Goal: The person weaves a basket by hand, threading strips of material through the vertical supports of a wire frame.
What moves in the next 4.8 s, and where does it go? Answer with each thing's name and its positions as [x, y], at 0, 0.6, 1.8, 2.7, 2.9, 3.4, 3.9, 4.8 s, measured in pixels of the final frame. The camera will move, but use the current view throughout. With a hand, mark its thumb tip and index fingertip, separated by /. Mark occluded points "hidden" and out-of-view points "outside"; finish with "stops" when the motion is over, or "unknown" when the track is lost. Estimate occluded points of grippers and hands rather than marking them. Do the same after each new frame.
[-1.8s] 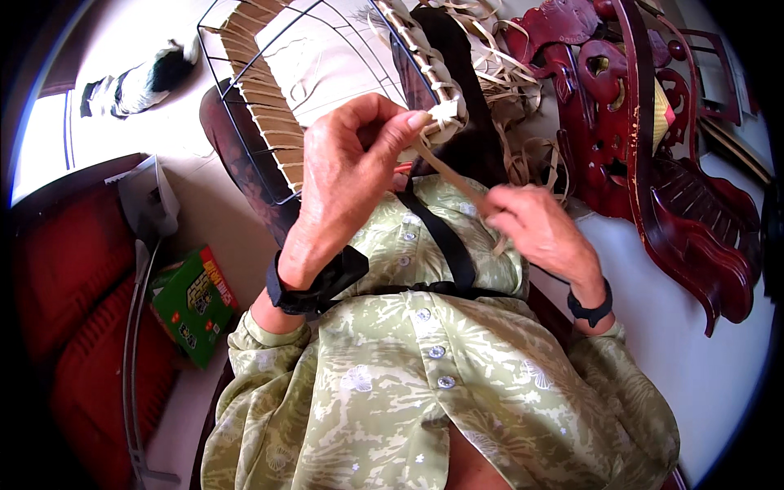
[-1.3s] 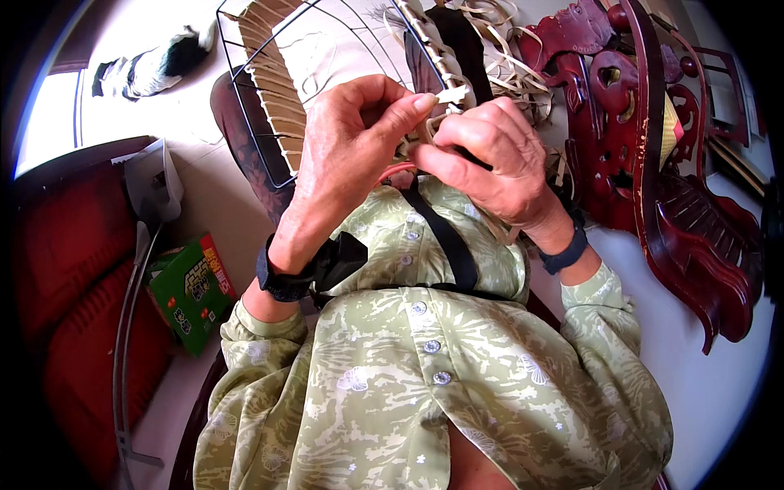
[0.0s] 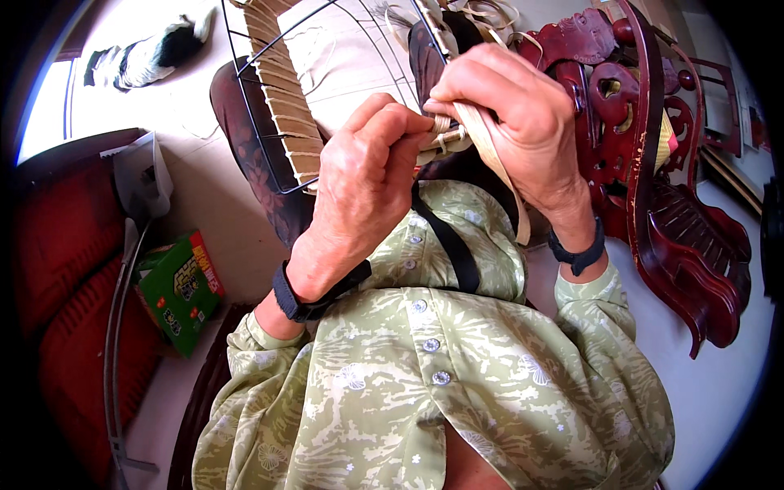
wire basket frame with woven rim: [341, 67] [336, 70] [370, 69] [366, 62] [368, 62] [367, 63] [374, 63] [375, 70]
beige weaving strip: [488, 153] [476, 172] [467, 87] [476, 103] [473, 103] [474, 102] [468, 96] [518, 197]
left hand: [418, 134]/[423, 130] [429, 147]/[431, 128] [428, 144]/[435, 132] [430, 145]/[438, 134] [424, 149]/[432, 138] [421, 147]/[430, 135] [418, 141]/[426, 132] [416, 139]/[426, 132]
right hand: [448, 96]/[453, 94] [453, 93]/[460, 91] [465, 175]/[460, 141] [465, 159]/[443, 116] [455, 169]/[445, 141] [439, 163]/[455, 146] [446, 169]/[438, 132] [556, 271]/[580, 254]

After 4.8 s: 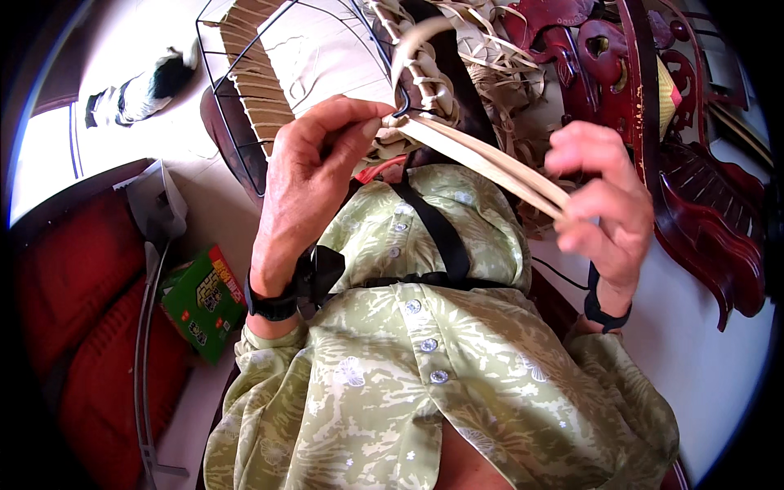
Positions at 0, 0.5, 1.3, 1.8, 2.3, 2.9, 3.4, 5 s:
beige weaving strip: [490, 165] [514, 180] [540, 178] [419, 146] [529, 156] [417, 141] [547, 148] [437, 112]
left hand: [376, 125]/[388, 116] [382, 130]/[395, 118] [374, 134]/[386, 120] [379, 134]/[392, 119] [377, 139]/[389, 126] [378, 135]/[393, 121] [385, 136]/[401, 122] [412, 126]/[413, 128]
right hand: [542, 241]/[571, 220] [611, 228]/[606, 223] [645, 229]/[637, 234] [430, 160]/[434, 159] [644, 208]/[648, 209] [445, 160]/[448, 147] [608, 200]/[614, 206] [451, 103]/[442, 96]

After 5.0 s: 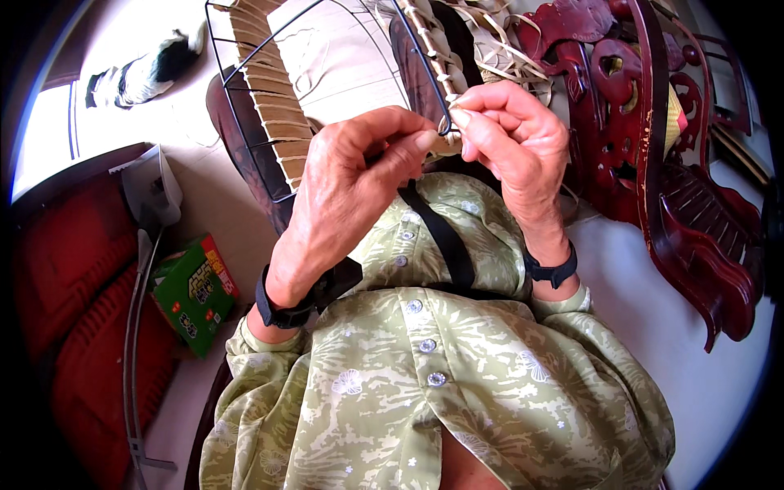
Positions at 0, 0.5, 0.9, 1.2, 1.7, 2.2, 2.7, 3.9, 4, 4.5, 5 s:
wire basket frame with woven rim: [337, 67] [343, 70] [347, 71] [343, 75] [342, 76] [330, 74] [338, 69] [350, 74] [353, 73] [353, 69] [360, 69]
beige weaving strip: [451, 126] [448, 138] [437, 144] [460, 167] [457, 149] [434, 128] [433, 111] [463, 104] [466, 101] [475, 101] [475, 95]
left hand: [424, 139]/[424, 140] [431, 138]/[430, 144] [428, 135]/[429, 137] [428, 140]/[429, 141] [422, 145]/[425, 134] [428, 145]/[423, 139] [429, 148]/[431, 135] [422, 161]/[427, 147] stops
right hand: [466, 118]/[456, 110] [448, 137]/[464, 111] [458, 164]/[451, 144] [486, 176]/[479, 153] [474, 161]/[488, 149] [414, 90]/[395, 63] [421, 66]/[419, 46] [447, 156]/[429, 143] [446, 158]/[429, 147] [472, 166]/[469, 152] [427, 180]/[417, 163]

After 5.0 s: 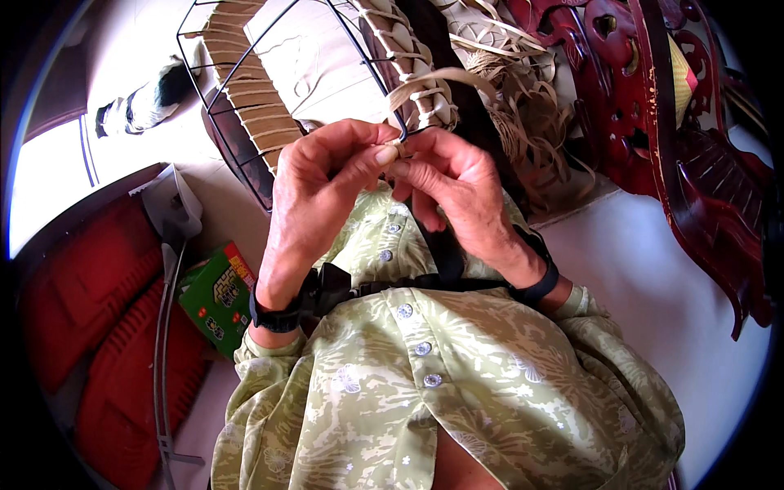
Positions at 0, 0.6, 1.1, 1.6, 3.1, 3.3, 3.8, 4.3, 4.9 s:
wire basket frame with woven rim: [312, 76] [308, 80] [310, 83] [310, 85] [314, 82] [312, 81] [302, 86] [309, 77] [302, 61]
beige weaving strip: [435, 77] [447, 102] [445, 99] [449, 102] [515, 183] [464, 175] [462, 147] [390, 75] [417, 77]
left hand: [389, 150]/[396, 138] [394, 172]/[394, 147] [390, 163]/[382, 152] [394, 169]/[385, 155] [417, 166]/[415, 155] [409, 161]/[410, 154] [409, 160]/[405, 151] stops
right hand: [398, 171]/[389, 156] [426, 163]/[441, 162] [428, 168]/[445, 165] [437, 178]/[458, 166] [578, 197]/[571, 212] [493, 174]/[495, 157] [500, 153]/[499, 168] [621, 165]/[629, 156] [463, 158]/[465, 155]

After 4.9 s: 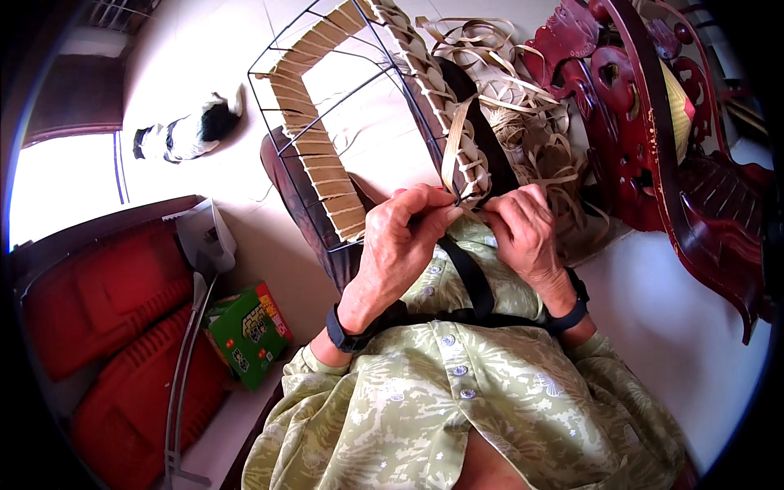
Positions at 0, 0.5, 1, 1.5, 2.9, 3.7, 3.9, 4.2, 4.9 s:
wire basket frame with woven rim: [365, 122] [367, 119] [376, 133] [379, 135] [379, 141] [372, 145] stops
beige weaving strip: [456, 141] [534, 222] [465, 227] [474, 212] [499, 228] [462, 189] [441, 186] [445, 180] [440, 187]
left hand: [452, 216]/[448, 205] [450, 219]/[447, 207] [444, 214]/[441, 205] [444, 217]/[439, 207] [447, 215]/[446, 205] [454, 212]/[447, 209] [460, 203]/[450, 201] [457, 185]/[454, 191] [446, 192]/[444, 186]
right hand: [493, 210]/[495, 207] [608, 205]/[610, 192] [473, 229]/[470, 219] [507, 206]/[494, 211] [561, 195]/[567, 180] [457, 155]/[479, 182] [410, 166]/[445, 182] [407, 160]/[443, 176] [411, 167]/[443, 185]

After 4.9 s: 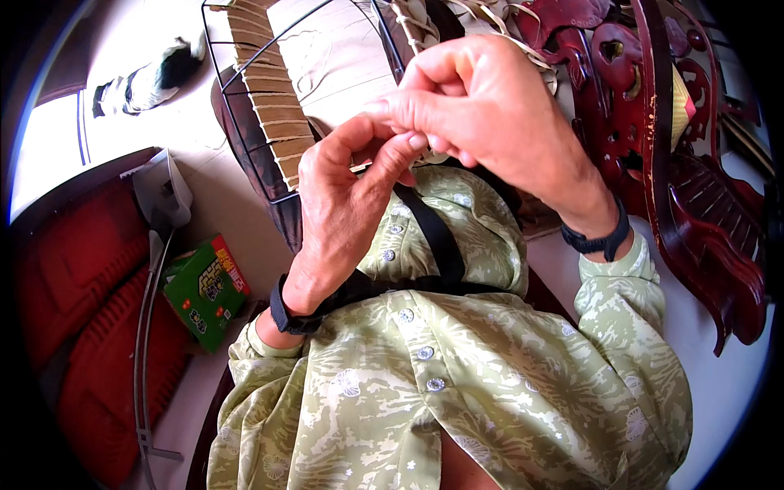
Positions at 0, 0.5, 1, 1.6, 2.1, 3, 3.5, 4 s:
wire basket frame with woven rim: [331, 73] [331, 75] [337, 68] [337, 70] [334, 71] [339, 69] [345, 65] [328, 41]
beige weaving strip: [410, 132] [409, 124] [441, 114] [473, 111] [466, 91] [477, 97] [473, 145] [576, 143]
left hand: [418, 139]/[415, 133] [416, 134]/[414, 129] [415, 120]/[419, 146] [428, 133]/[432, 149] [430, 138]/[424, 148] [435, 166]/[424, 155] [420, 146]/[407, 142] [385, 111]/[378, 102]
right hand: [375, 103]/[414, 131] [361, 96]/[407, 123] [472, 144]/[477, 134] [453, 137]/[442, 121] [446, 146]/[432, 131] [469, 150]/[481, 128] [508, 182]/[538, 168] [757, 283]/[728, 268]

